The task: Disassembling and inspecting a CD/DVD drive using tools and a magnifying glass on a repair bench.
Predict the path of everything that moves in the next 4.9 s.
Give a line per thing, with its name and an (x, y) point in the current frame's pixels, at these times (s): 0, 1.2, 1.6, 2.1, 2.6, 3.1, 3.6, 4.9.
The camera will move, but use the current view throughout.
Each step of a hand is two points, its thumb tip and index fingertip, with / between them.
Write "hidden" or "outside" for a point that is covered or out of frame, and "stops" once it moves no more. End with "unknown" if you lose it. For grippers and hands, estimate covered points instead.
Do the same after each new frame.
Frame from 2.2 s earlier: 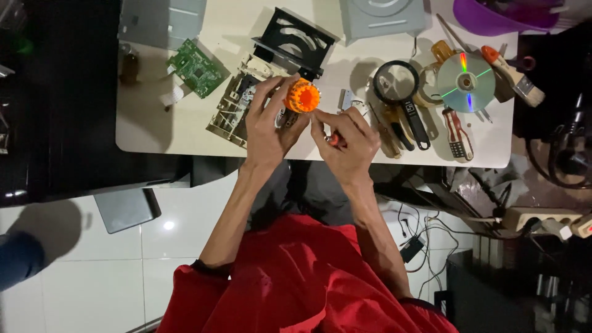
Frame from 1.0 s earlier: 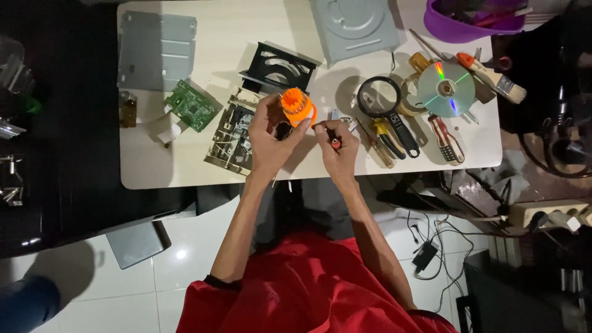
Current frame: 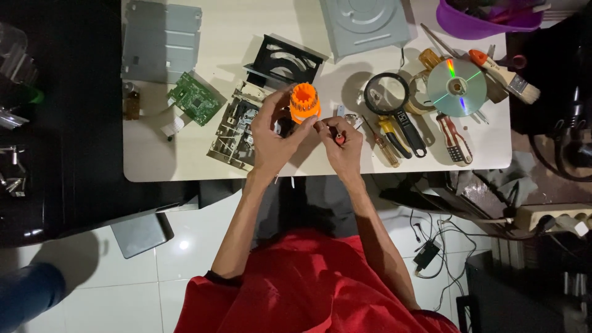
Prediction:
left hand: (317, 119)/(294, 88) (309, 117)/(300, 92) (309, 117)/(301, 95) (312, 118)/(302, 93) (314, 121)/(301, 94) (309, 121)/(297, 93) (310, 121)/(301, 95) (317, 123)/(306, 91)
right hand: (321, 125)/(319, 130) (319, 127)/(314, 128) (319, 124)/(315, 127) (318, 124)/(314, 127) (318, 124)/(313, 128) (317, 123)/(314, 125) (314, 124)/(320, 104) (318, 132)/(319, 99)

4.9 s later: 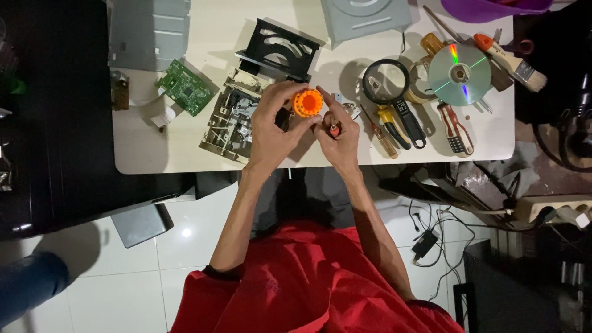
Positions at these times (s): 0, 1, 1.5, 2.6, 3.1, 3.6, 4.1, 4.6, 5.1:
orange screwdriver bit holder: (308, 103) (312, 104) (312, 103) (312, 105) (312, 103) (312, 103) (311, 108) (317, 112) (320, 124)
left hand: (319, 116)/(307, 83) (324, 119)/(304, 88) (324, 118)/(303, 88) (322, 118)/(309, 87) (322, 118)/(306, 87) (323, 117)/(304, 88) (317, 119)/(315, 101) (315, 119)/(311, 115) (309, 112)/(315, 109)
right hand: (320, 125)/(321, 90) (314, 124)/(324, 93) (316, 123)/(323, 96) (319, 126)/(321, 90) (320, 126)/(320, 97) (317, 126)/(319, 104) (314, 123)/(318, 104) (311, 132)/(318, 110) (312, 134)/(320, 114)

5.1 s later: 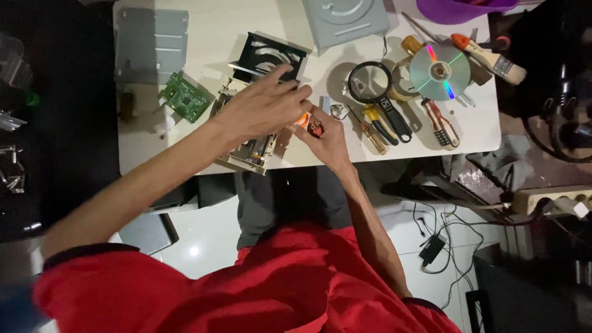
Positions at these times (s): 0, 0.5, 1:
orange screwdriver bit holder: (302, 118) (302, 127) (309, 129)
right hand: (295, 129)/(303, 110) (299, 141)/(304, 120) (306, 142)/(312, 127)

